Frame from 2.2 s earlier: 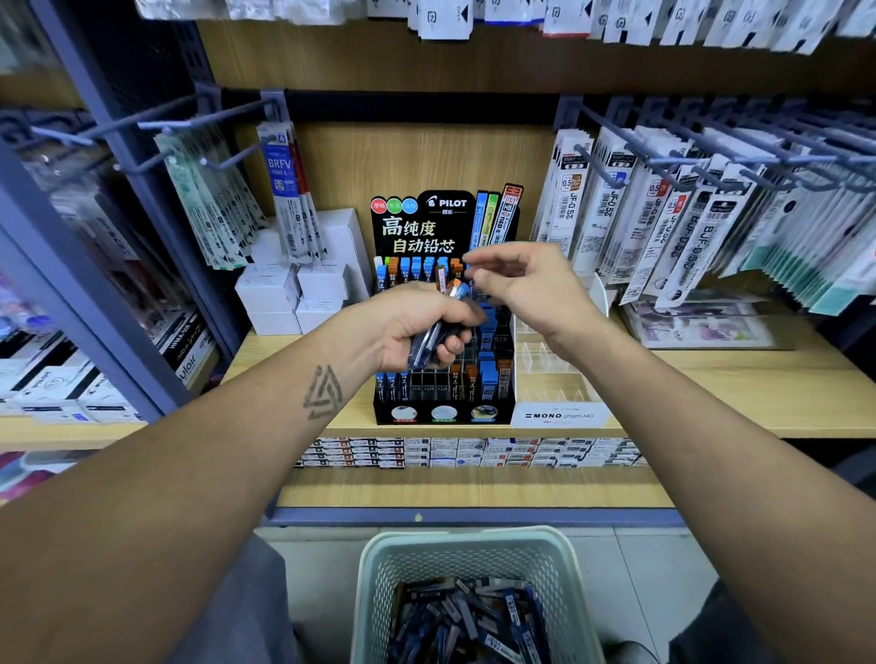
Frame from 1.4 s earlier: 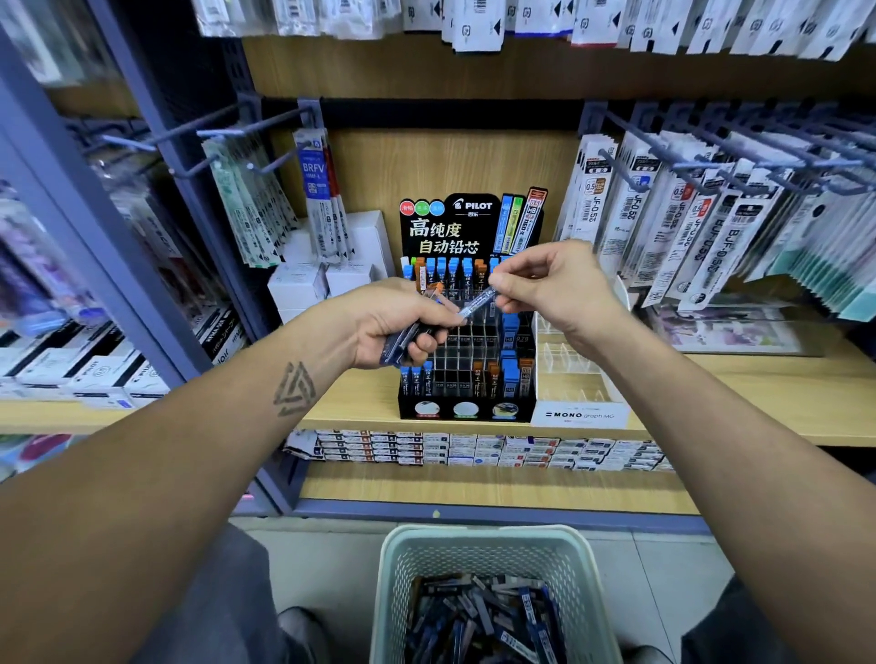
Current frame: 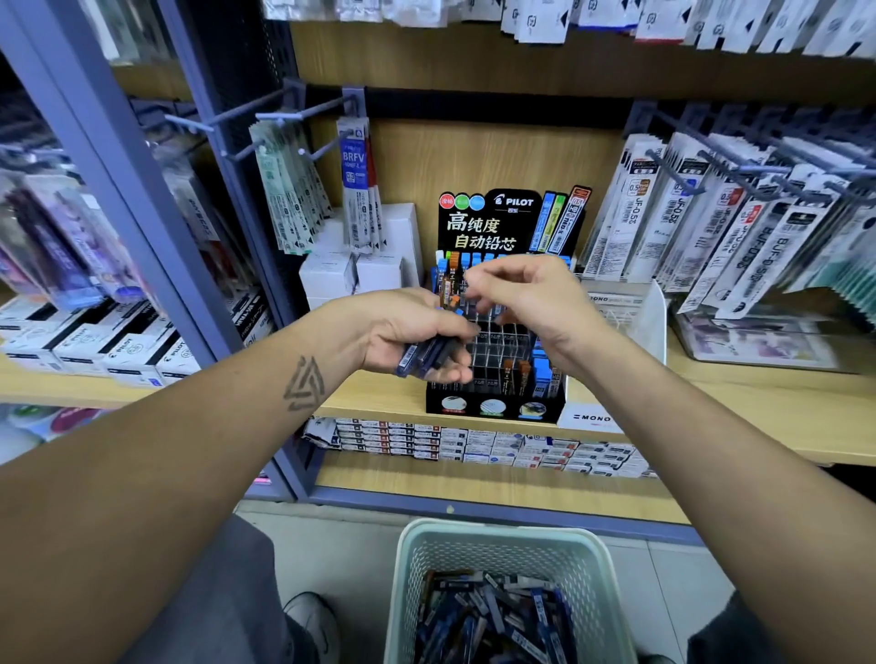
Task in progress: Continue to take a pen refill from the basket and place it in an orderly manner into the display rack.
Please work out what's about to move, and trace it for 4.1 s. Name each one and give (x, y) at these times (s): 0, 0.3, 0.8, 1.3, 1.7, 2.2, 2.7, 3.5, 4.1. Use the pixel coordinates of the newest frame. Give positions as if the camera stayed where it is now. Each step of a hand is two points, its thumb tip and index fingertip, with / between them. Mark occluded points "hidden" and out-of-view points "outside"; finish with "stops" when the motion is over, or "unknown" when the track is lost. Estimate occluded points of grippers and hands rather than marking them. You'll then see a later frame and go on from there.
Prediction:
bunch of blue and orange lead cases: (427, 350) (449, 348) (461, 347) (476, 328) (487, 328) (490, 339) (493, 340) (495, 348) (471, 337)
wide orange-capped lead case: hidden (477, 317) (517, 294) (573, 308) (579, 342) (565, 368) (561, 378) stops
left hand: (478, 337)/(468, 341) (508, 342)/(495, 334) (528, 336)/(505, 336) (529, 315)/(506, 311) (545, 317)/(520, 305) (546, 330)/(525, 321) (548, 335)/(529, 327) (546, 345)/(533, 342) (514, 353)/(512, 347)
right hand: (468, 288)/(464, 289) (483, 301)/(482, 292) (542, 282)/(532, 270) (595, 287)/(591, 284) (585, 316)/(584, 309) (563, 344)/(560, 338) (562, 344)/(560, 332) (571, 349)/(560, 349) (547, 283)/(548, 266)

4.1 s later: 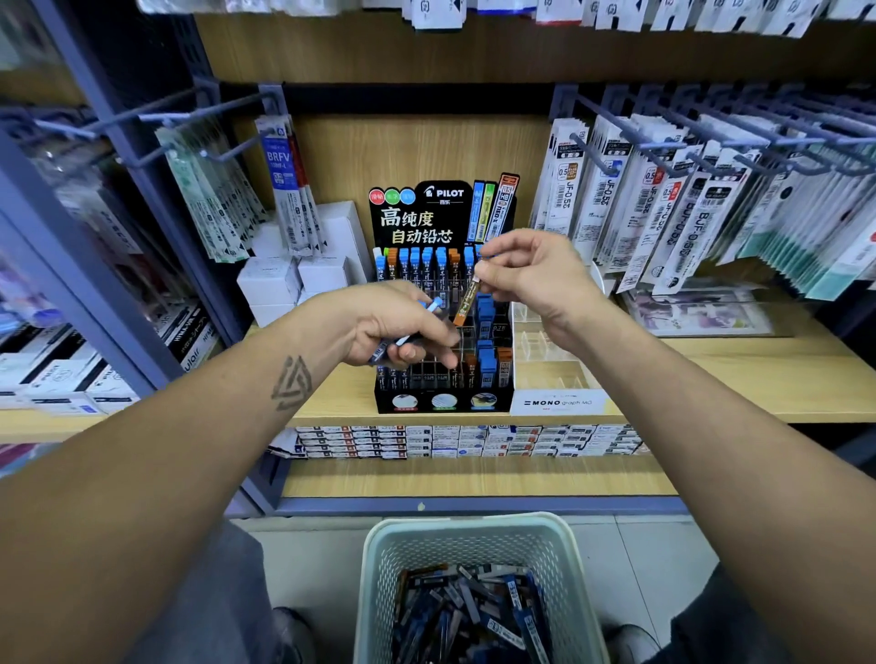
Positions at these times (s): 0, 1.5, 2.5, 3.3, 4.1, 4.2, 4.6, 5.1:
bunch of blue and orange lead cases: (407, 333) (379, 332) (375, 332) (399, 314) (449, 304) (447, 304) (446, 307) (405, 313)
slim orange-capped lead case: (467, 301) (453, 367) hidden hidden hidden hidden hidden hidden
black lead case: hidden hidden (434, 316) (493, 287) (521, 370) stops
left hand: (450, 345)/(450, 340) (426, 324)/(415, 324) (424, 329)/(425, 329) (448, 315)/(447, 315) (491, 314)/(486, 313) (488, 315)/(485, 312) (487, 317)/(483, 312) (444, 304)/(435, 296)
right hand: (478, 273)/(478, 255) (451, 356)/(443, 352) (449, 302)/(446, 291) (501, 277)/(500, 264) (527, 366)/(528, 354) (529, 366)/(534, 353) (540, 361)/(534, 351) (480, 344)/(443, 337)

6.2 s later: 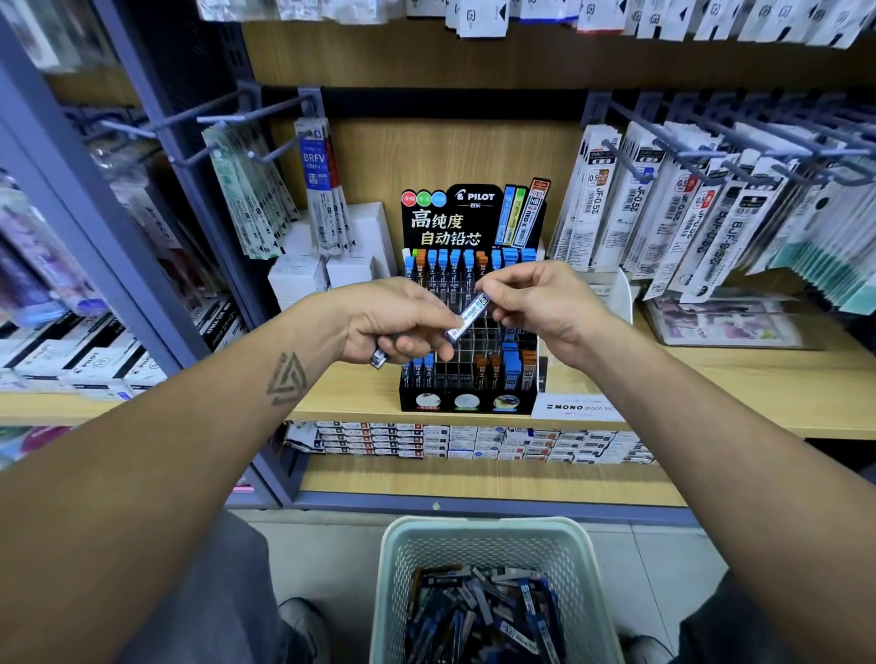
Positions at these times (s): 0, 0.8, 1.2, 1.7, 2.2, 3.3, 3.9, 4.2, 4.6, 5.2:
bunch of blue and orange lead cases: (390, 348) (457, 309) (448, 301) (458, 290) (464, 307) hidden hidden hidden hidden hidden
wide blue-capped lead case: (468, 316) (537, 268) (522, 260) (511, 270) hidden hidden hidden hidden hidden hidden
slim blue-capped lead case: hidden hidden hidden hidden (473, 302) (445, 347) (443, 358) (440, 370) hidden hidden
slim blue-capped lead case: hidden hidden hidden hidden (458, 309) (392, 324) (409, 309) (408, 306) (413, 317) (447, 358)
left hand: (456, 330)/(453, 333) (462, 306)/(474, 285) (455, 296)/(461, 277) (459, 282)/(469, 269) (480, 292)/(489, 287) (418, 300)/(419, 299) (427, 302)/(429, 311) (422, 309)/(421, 315) (408, 340)/(420, 339) (420, 333)/(429, 333)
right hand: (485, 293)/(480, 288) (559, 249)/(558, 240) (538, 236)/(534, 225) (523, 250)/(514, 239) (506, 264)/(497, 254) (455, 318)/(451, 314) (445, 337)/(439, 333) (441, 355)/(435, 350) (446, 315)/(435, 301) (449, 333)/(448, 323)

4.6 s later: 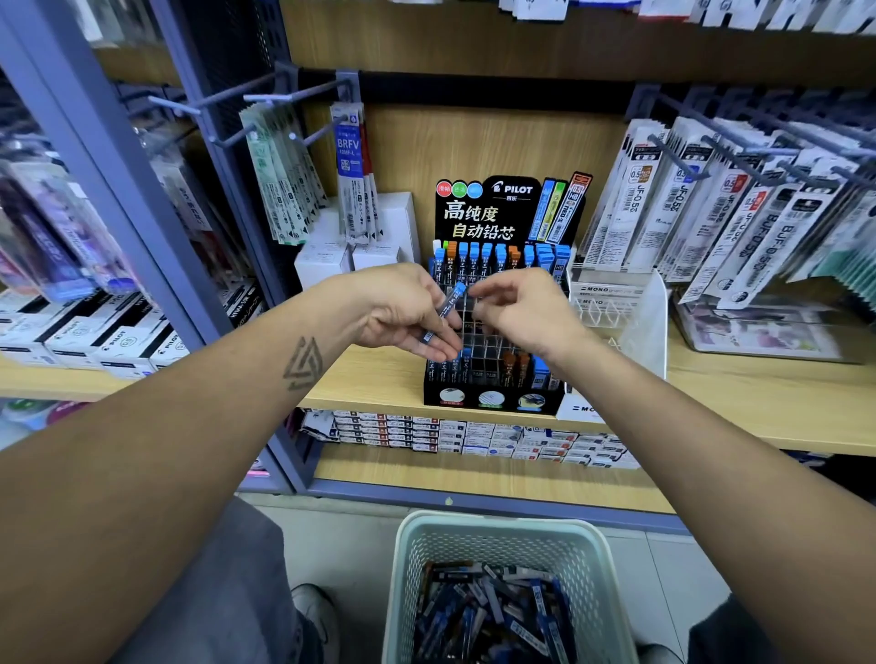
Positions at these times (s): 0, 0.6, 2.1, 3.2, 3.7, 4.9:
slim blue-capped lead case: (445, 311) (477, 354) hidden hidden hidden hidden
left hand: (439, 334)/(449, 333) (451, 327)/(460, 328) (448, 508)/(451, 526) (513, 654)/(460, 597) (485, 619)/(468, 592) (499, 587)/(498, 602)
right hand: (478, 310)/(467, 295) (480, 328)/(480, 318) (518, 523)/(508, 532) (490, 620)/(479, 596) (508, 621)/(506, 595) (509, 609)/(501, 594)

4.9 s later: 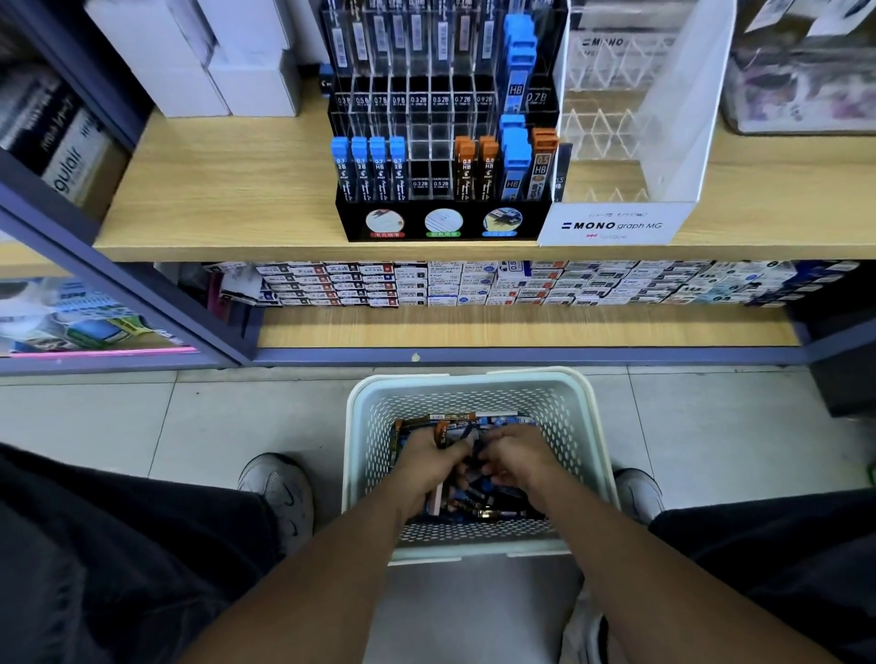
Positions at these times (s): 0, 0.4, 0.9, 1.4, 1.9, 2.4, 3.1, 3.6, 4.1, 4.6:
bunch of mixed lead cases: (446, 455) (442, 445) (427, 324) (403, 70) (468, 16) (514, 10) (514, 16) (500, 24) (488, 34) (477, 21)
black lead case: hidden (474, 431) (528, 312) (583, 29) (611, 61) (652, 114) (599, 166) (595, 167) (596, 170) (601, 162)
pale pink lead case: (437, 498) (430, 482) (388, 365) (361, 150) (435, 103) (475, 106) (472, 118) (465, 120) (457, 124) (452, 108)
left hand: (470, 437)/(470, 451) (481, 430)/(476, 439) (501, 330)/(494, 320) (494, 59)/(477, 57) (541, 11)/(525, 4) (591, 17)/(575, 9) (584, 36)/(574, 26) (566, 34)/(556, 29) (554, 42)/(535, 36) (542, 14)/(535, 27)
right hand: (482, 457)/(474, 443) (480, 430)/(471, 411) (519, 289)/(492, 264) (606, 33)/(588, 8) (632, 32)/outside (659, 100)/(657, 75) (611, 157)/(601, 149) (625, 99)/(594, 93) (631, 138)/(603, 138) (520, 111)/(522, 45)

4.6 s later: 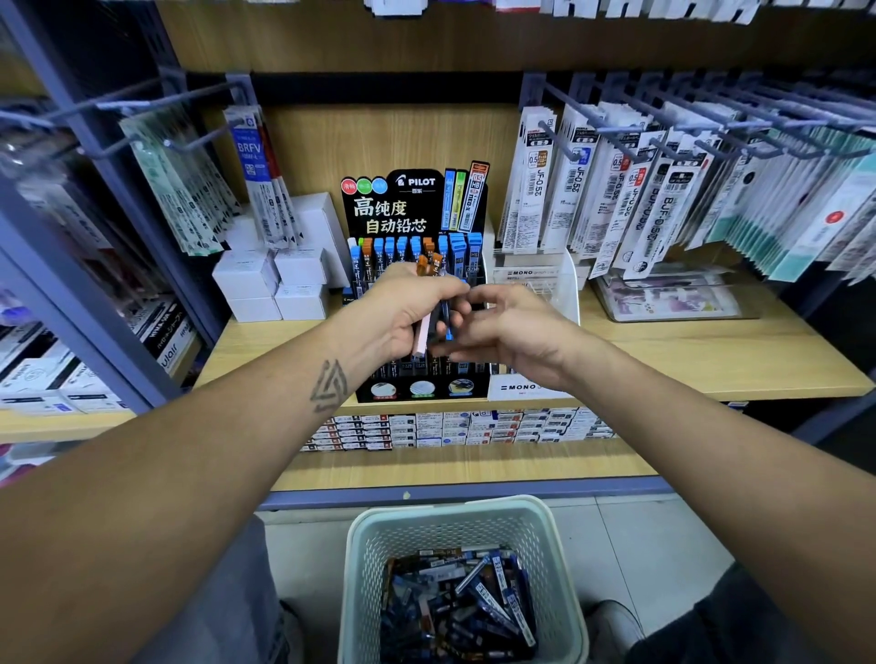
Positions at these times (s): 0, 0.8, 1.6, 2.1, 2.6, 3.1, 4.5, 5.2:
bunch of mixed lead cases: (433, 294) (379, 271) (338, 278) (352, 277) (354, 277) (363, 284) (409, 277) (440, 283)
slim blue-capped lead case: (446, 324) (429, 294) (418, 324) (403, 357) (405, 361) hidden hidden hidden
pale pink lead case: (422, 333) (375, 313) (326, 318) (342, 313) (351, 317) (362, 308) (468, 299) (490, 287)
left hand: (464, 293)/(462, 295) (414, 264)/(406, 273) (388, 278)/(365, 278) (392, 270)/(383, 246) (403, 270)/(379, 266) (391, 269)/(386, 273) (452, 259)/(427, 257) (481, 299)/(482, 284)
right hand: (455, 340)/(452, 313) (450, 324)/(448, 304) (426, 300)/(417, 293) (404, 338)/(398, 334) (407, 333)/(401, 337) (360, 350)/(381, 288) (467, 301)/(470, 274) (498, 289)/(497, 270)

